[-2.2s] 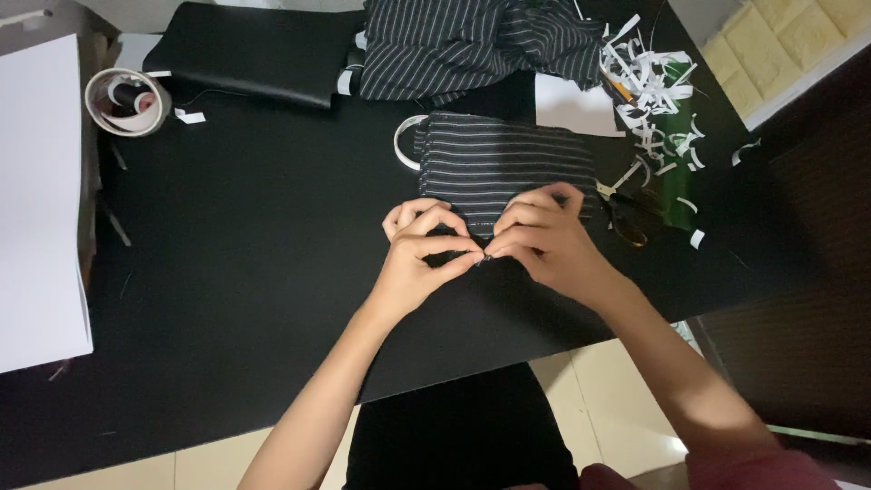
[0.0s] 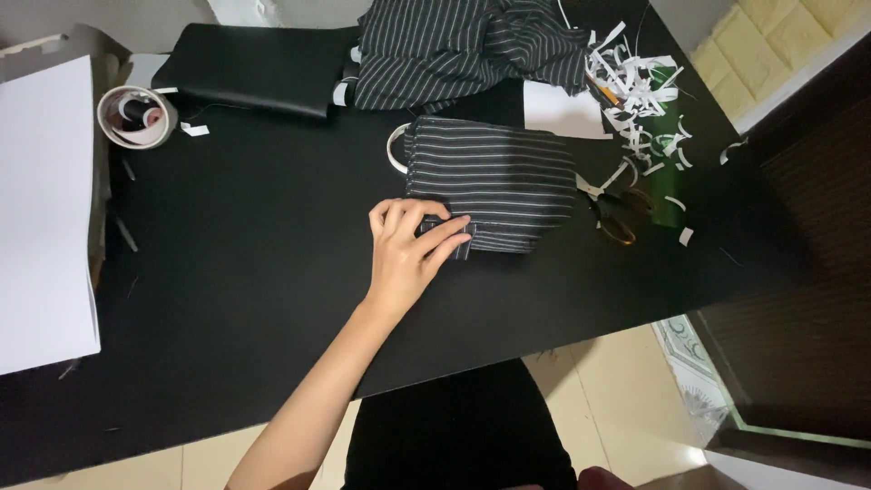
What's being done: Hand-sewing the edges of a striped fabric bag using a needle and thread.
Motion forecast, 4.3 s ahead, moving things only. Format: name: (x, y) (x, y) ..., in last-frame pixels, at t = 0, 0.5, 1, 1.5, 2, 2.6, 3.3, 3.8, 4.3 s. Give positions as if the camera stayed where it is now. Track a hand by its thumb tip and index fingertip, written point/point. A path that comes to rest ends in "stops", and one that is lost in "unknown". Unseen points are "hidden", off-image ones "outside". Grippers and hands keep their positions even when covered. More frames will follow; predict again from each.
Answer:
striped fabric bag: (490, 184) (490, 186) (484, 187) (487, 178) (469, 178) (433, 177) (445, 175) (441, 180) (407, 221)
left hand: (467, 235)/(466, 222) (467, 237)/(468, 227) (464, 243)/(462, 237) (457, 232)/(412, 160) (431, 227)/(409, 189) (396, 197)/(340, 140) (402, 234)/(382, 152) (465, 266)/(384, 166) (369, 234)/(365, 161)

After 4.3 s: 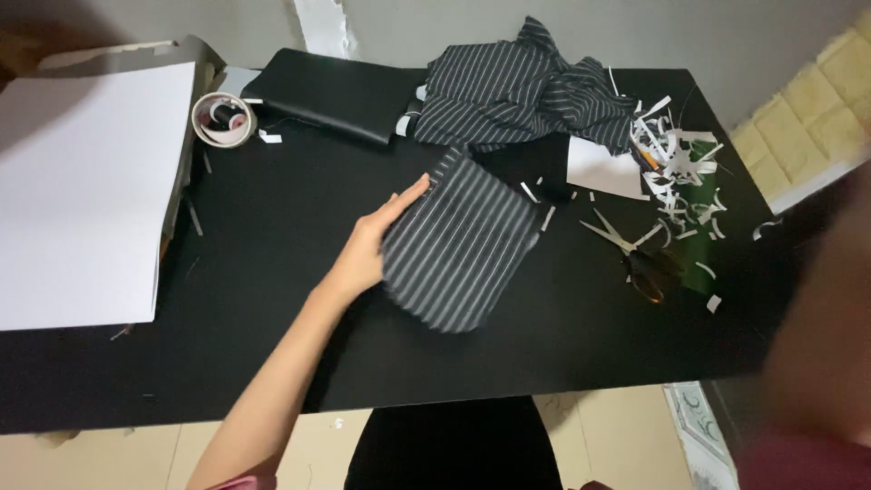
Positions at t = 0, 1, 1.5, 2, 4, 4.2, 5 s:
striped fabric bag: (457, 242) (455, 232) (396, 179) (412, 144) (362, 147) (379, 149) (406, 143)
left hand: (420, 249)/(430, 183) (441, 199)/(460, 175) (359, 94)/(406, 100) (410, 93)/(436, 83) (330, 117)/(372, 80) (345, 123)/(388, 85) (415, 85)/(421, 76)
right hand: (666, 44)/(655, 23) (513, 159)/(513, 143) unknown

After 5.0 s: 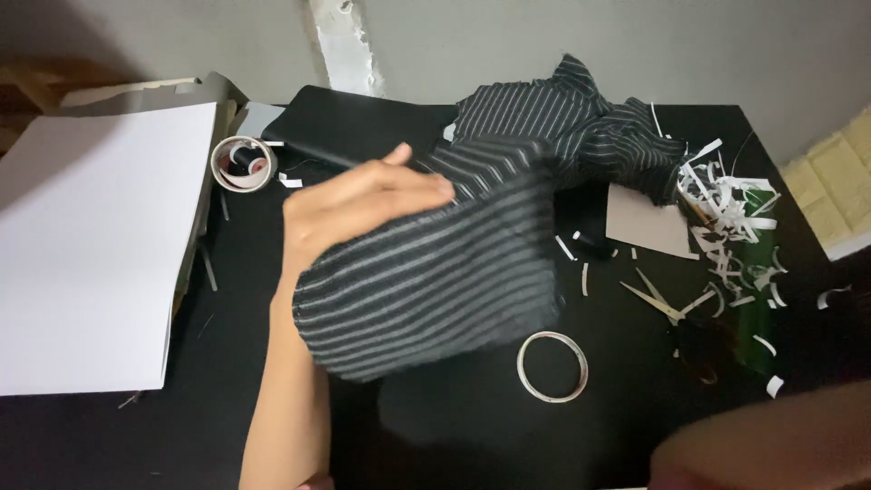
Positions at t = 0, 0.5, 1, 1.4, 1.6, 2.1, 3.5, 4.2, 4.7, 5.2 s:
striped fabric bag: (429, 268) (476, 284) (478, 288) (478, 289) (479, 289) (476, 324) (463, 348) (460, 361) (459, 365) (446, 357)
left hand: (441, 202)/(449, 189) (495, 260)/(516, 243) (496, 257)/(519, 241) (498, 253)/(519, 238) (496, 259)/(522, 242) (500, 270)/(526, 254) (502, 297)/(528, 299) (490, 301)/(520, 312) (507, 315)/(529, 309) (471, 295)/(509, 306)
right hand: (849, 250)/(855, 238) (537, 245)/(536, 219) (535, 242)/(533, 218) (531, 245)/(529, 220) (532, 244)/(531, 223) (659, 238)/(638, 205) (551, 241)/(522, 291) (514, 275)/(523, 307) (503, 297)/(521, 309) (513, 275)/(515, 309)

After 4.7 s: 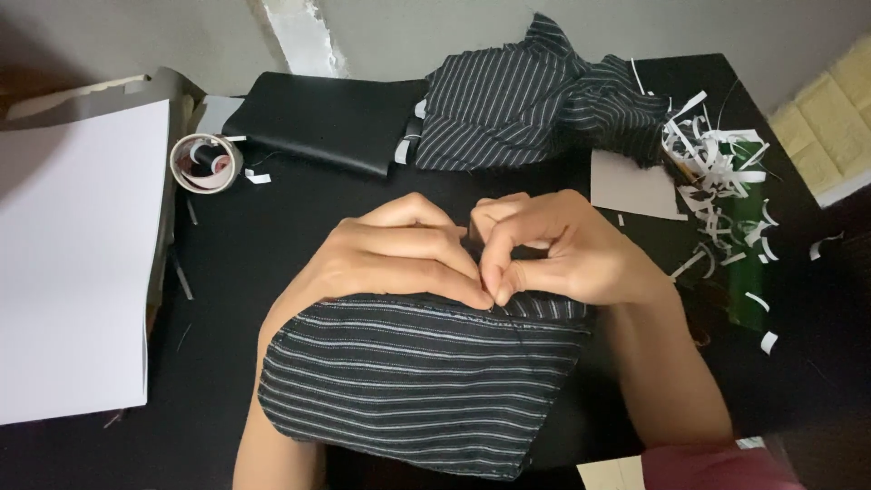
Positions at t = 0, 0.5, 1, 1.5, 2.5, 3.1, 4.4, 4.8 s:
striped fabric bag: (425, 370) (407, 364) (412, 365) (421, 372) (417, 374) (414, 375) (412, 314) (387, 289)
sewing needle with black thread: (493, 305) (478, 301) (488, 295) (488, 308) (484, 305) (483, 311) (475, 247) (431, 196)
left hand: (471, 312)/(498, 301) (426, 296)/(476, 301) (447, 308)/(484, 310) (446, 309)/(485, 312) (428, 302)/(481, 313) (446, 300)/(483, 303) (455, 255)/(466, 255) (417, 216)/(430, 215)
right hand: (477, 286)/(495, 298) (484, 263)/(487, 299) (507, 229)/(498, 277) (481, 259)/(494, 296) (476, 277)/(490, 301) (485, 266)/(497, 306) (508, 218)/(507, 203) (470, 251)/(477, 250)

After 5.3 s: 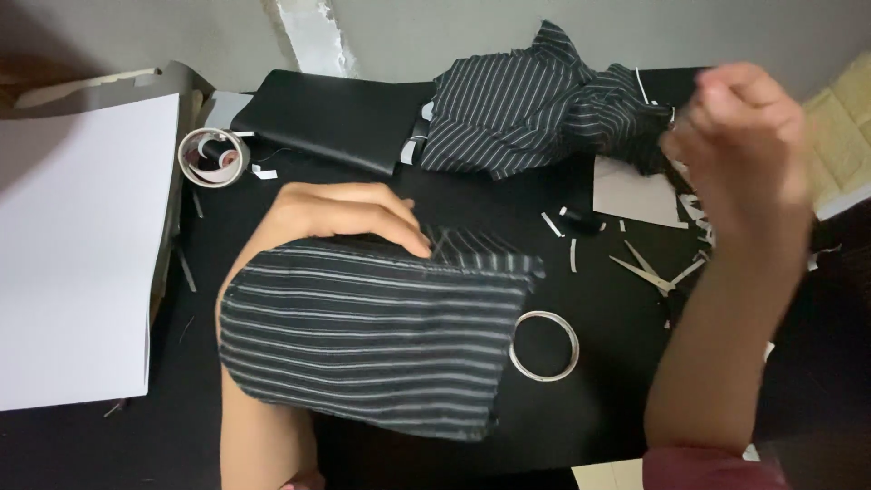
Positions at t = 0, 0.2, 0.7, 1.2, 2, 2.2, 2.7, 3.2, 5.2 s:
striped fabric bag: (374, 333) (390, 341) (411, 352) (415, 353) (402, 318) (395, 313) (401, 285) (392, 294) (317, 135)
sewing needle with black thread: (440, 245) (458, 254) (474, 281) (474, 285) (464, 235) (458, 223) (446, 221) (455, 212) hidden
left hand: (390, 262)/(432, 259) (411, 273)/(453, 270) (435, 288)/(468, 293) (430, 274)/(471, 288) (438, 256)/(462, 237) (436, 254)/(454, 230) (420, 213)/(443, 204) (431, 222)/(456, 221) (217, 186)/(235, 131)
right hand: (698, 110)/(688, 97) (595, 131)/(587, 135) (474, 273)/(478, 269) (471, 265)/(479, 284) (471, 243)/(482, 262) (453, 245)/(459, 250) (475, 234)/(479, 229) (466, 230)/(451, 235) unknown

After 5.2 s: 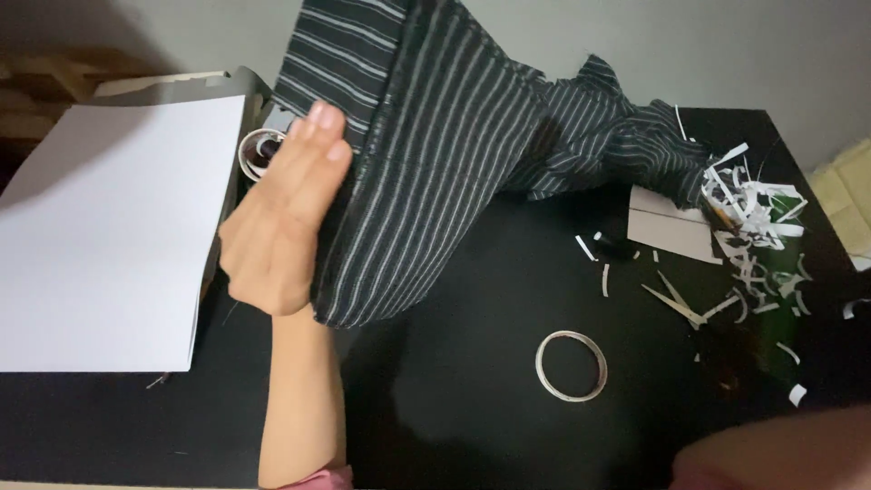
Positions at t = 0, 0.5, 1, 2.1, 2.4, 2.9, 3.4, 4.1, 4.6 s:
striped fabric bag: (408, 147) (458, 174) (553, 245) (586, 231) (599, 230) (596, 236) (595, 237) (606, 253) (604, 252)
sewing needle with black thread: hidden hidden (542, 268) (559, 267) (566, 266) (556, 266) (552, 268) (556, 272) (559, 274)
left hand: (320, 183)/(338, 137) (384, 209)/(420, 162) (509, 274)/(539, 245) (548, 279)/(560, 257) (552, 282)/(575, 251) (545, 281)/(565, 255) (547, 280)/(563, 254) (536, 278)/(558, 249) (543, 282)/(565, 252)

